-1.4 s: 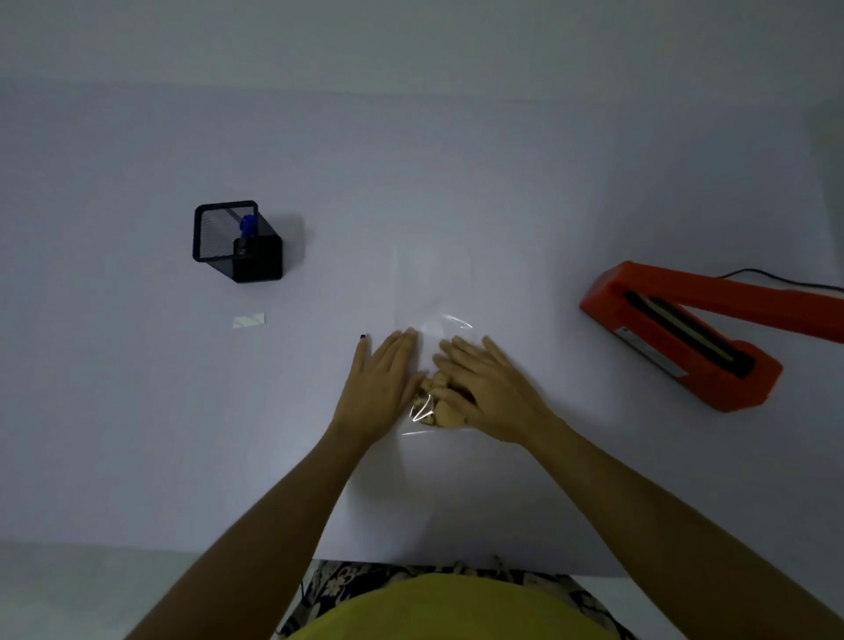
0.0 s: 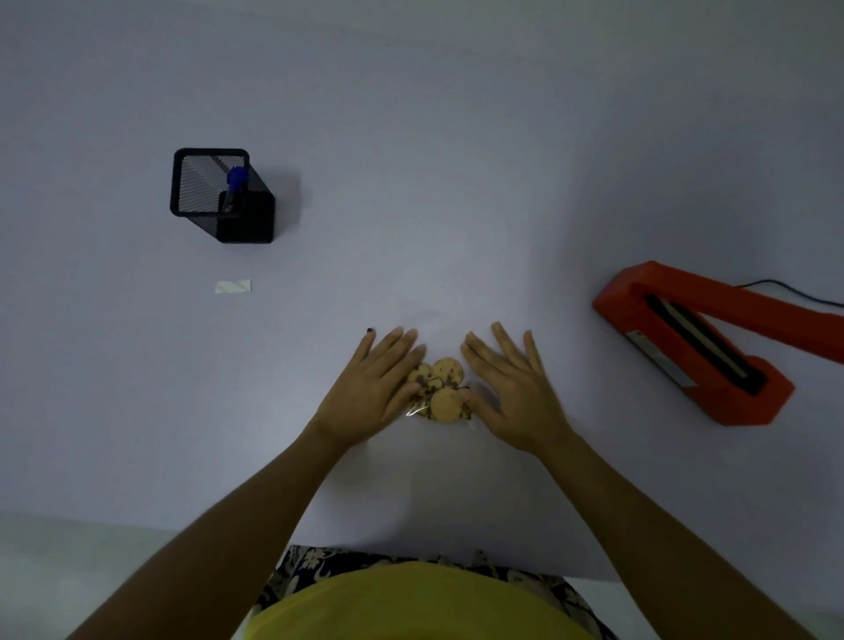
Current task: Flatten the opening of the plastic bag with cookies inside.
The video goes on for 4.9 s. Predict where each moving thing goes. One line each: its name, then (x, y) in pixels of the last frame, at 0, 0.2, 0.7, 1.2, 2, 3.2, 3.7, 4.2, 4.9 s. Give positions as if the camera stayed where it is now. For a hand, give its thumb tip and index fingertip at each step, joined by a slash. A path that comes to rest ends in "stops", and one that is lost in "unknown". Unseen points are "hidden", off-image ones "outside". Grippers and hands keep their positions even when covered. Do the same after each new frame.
right hand: (465, 385)/(468, 339) (463, 386)/(466, 341) (449, 383)/(443, 328) (478, 305)/(462, 266) (443, 270)/(431, 231) (443, 280)/(451, 217) (450, 297)/(444, 259) (435, 315)/(434, 264) (447, 304)/(429, 270)

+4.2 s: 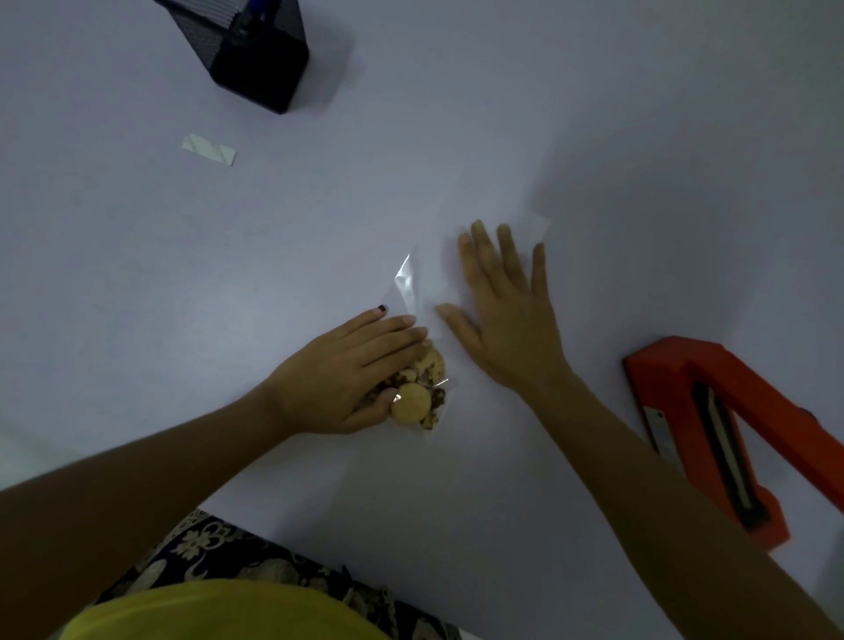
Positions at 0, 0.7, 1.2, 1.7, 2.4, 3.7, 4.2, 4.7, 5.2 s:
clear plastic bag with cookies: (446, 310) (447, 315) (444, 328) (435, 329) (444, 321) (434, 332) (453, 325) (518, 390) (598, 521)
left hand: (402, 384)/(421, 338) (399, 382)/(418, 338) (399, 385)/(419, 339) (398, 384)/(418, 339) (402, 386)/(419, 341) (396, 297)/(384, 252) (422, 286)/(428, 296) (525, 326)/(510, 357) (597, 453)/(593, 470)
right hand: (446, 300)/(471, 238) (464, 292)/(460, 241) (424, 301)/(408, 249) (441, 305)/(438, 253) (473, 315)/(510, 251) (463, 337)/(501, 329) (499, 309)/(524, 306) (593, 395)/(571, 384) (680, 567)/(644, 540)

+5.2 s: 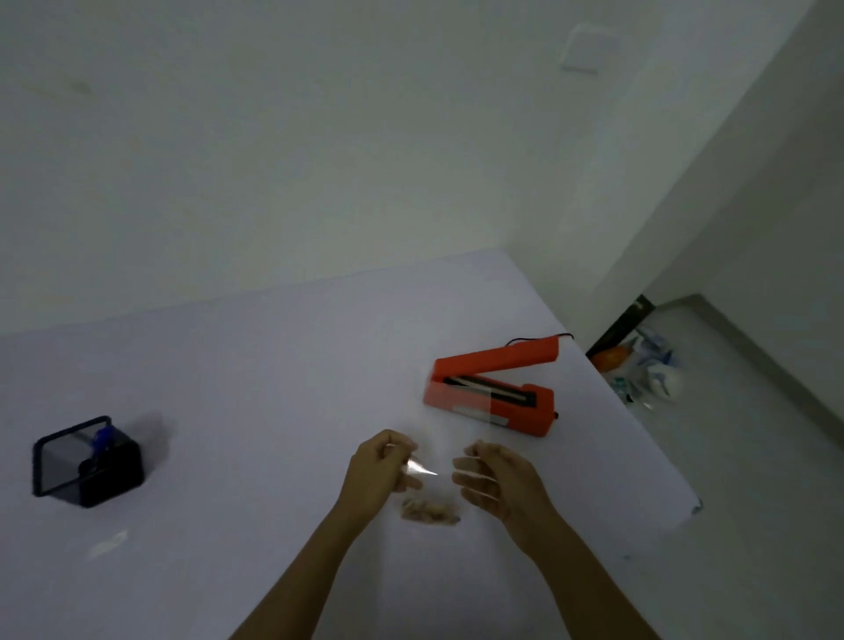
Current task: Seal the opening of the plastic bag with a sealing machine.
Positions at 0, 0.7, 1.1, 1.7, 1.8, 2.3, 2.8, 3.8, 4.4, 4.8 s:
clear plastic bag with cookies: (439, 470) (482, 464) (484, 465) (483, 467) (484, 467) (484, 465) (484, 465) (480, 467) (476, 475) (474, 477)
left hand: (405, 447)/(414, 454) (457, 424)/(462, 431) (457, 415)/(462, 431) (462, 413)/(465, 429) (462, 412)/(465, 429) (464, 416)/(467, 431) (463, 415)/(465, 430) (461, 413)/(463, 429) (462, 496)/(457, 491) (457, 494)/(452, 491)
right hand: (477, 448)/(464, 456) (509, 433)/(504, 435) (512, 433)/(505, 437) (512, 433)/(505, 436) (512, 433)/(505, 437) (569, 371)/(570, 375) (555, 348)/(556, 335) (551, 392)/(554, 388) (548, 394)/(549, 395) (548, 393)/(552, 395)

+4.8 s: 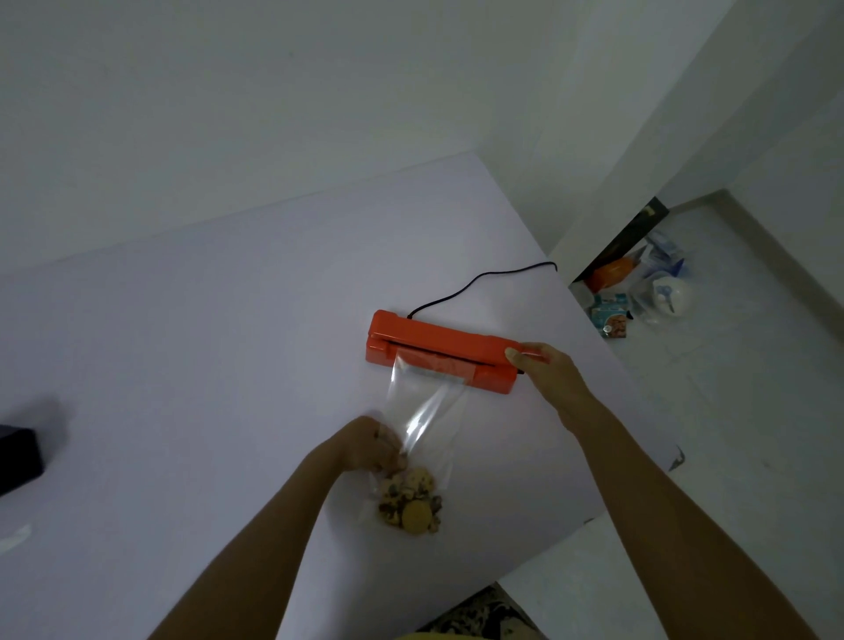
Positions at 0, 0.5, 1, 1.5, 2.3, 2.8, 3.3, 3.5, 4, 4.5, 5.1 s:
clear plastic bag with cookies: (421, 443) (421, 441) (421, 443) (421, 442) (416, 443) (417, 440) (426, 443) (418, 431) (408, 423) (418, 421) (435, 434)
red heat sealing machine: (443, 352) (442, 351) (442, 352) (442, 352) (426, 341) (416, 340) (433, 349) stops
left hand: (399, 464)/(396, 459) (400, 465)/(398, 457) (399, 467)/(398, 458) (395, 466)/(394, 458) (401, 448)/(401, 445) (396, 425)/(397, 431) (423, 392)/(409, 399) (480, 406)/(457, 390) (463, 389)/(465, 393) (460, 375)/(467, 389) (435, 379)/(433, 381)
right hand: (507, 349)/(515, 346) (506, 348)/(515, 346) (506, 348)/(514, 346) (506, 348)/(520, 342) (413, 287)/(418, 233) (279, 253)/(291, 196) (477, 377)/(495, 326) (472, 381)/(488, 327) (473, 377)/(491, 329) (476, 376)/(489, 336) (470, 379)/(483, 350)

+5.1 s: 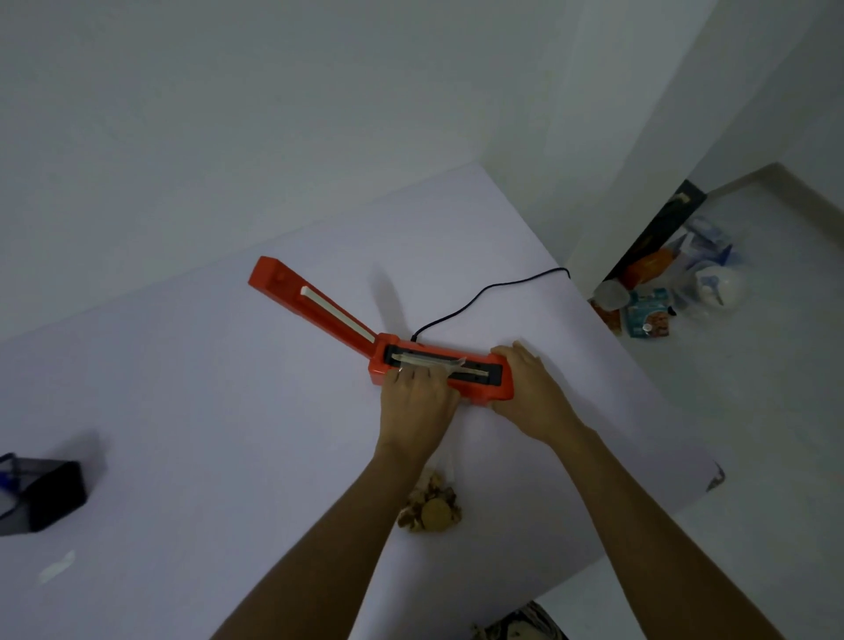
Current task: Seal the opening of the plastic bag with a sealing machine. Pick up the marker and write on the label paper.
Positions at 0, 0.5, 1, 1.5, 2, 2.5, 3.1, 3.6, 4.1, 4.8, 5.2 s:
clear plastic bag with cookies: (438, 459) (416, 446) (399, 451) (380, 452) (354, 434) (286, 435) (250, 495) (260, 501) (243, 539) (243, 539) hidden
red heat sealing machine: (435, 364) (437, 365) (437, 367) (401, 364) stops
blue marker: (7, 483) (7, 483) (7, 483) (7, 483) (7, 483) (7, 483) (7, 483) (7, 483) (7, 483) outside outside
left hand: (437, 401)/(434, 404) (407, 384)/(403, 403) (374, 390)/(370, 414) (352, 408)/(350, 430) (317, 408)/(318, 410) (276, 495)/(279, 502) (225, 517)/(203, 521) (219, 535)/(226, 503) outside outside outside
right hand: (475, 399)/(488, 368) (476, 404)/(487, 362) (473, 407)/(489, 360) (431, 435)/(444, 353) (366, 414)/(350, 394) (306, 430)/(291, 422) (234, 454)/(239, 428) (263, 484)/(280, 447) outside outside outside

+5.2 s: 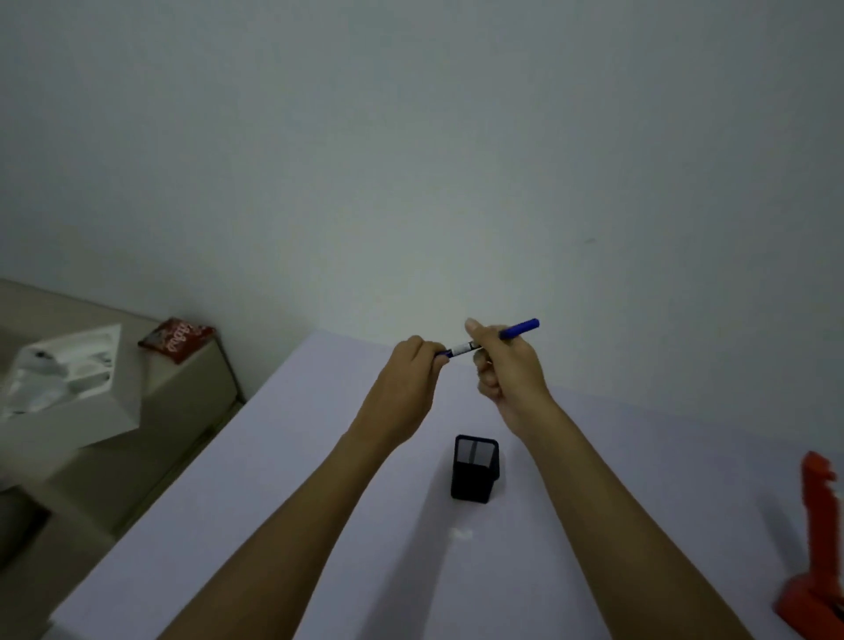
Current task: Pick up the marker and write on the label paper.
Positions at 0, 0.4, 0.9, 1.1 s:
blue marker: (485, 340) (475, 305) (538, 284) (528, 306)
small blue marker cap: (442, 354) (423, 331) (376, 338) hidden
left hand: (443, 355)/(443, 359) (415, 316)/(424, 360) (372, 332)/(380, 360) (393, 341)/(403, 352)
right hand: (465, 324)/(477, 343) (422, 295)/(447, 324) (486, 263)/(516, 300) (479, 280)/(495, 312)

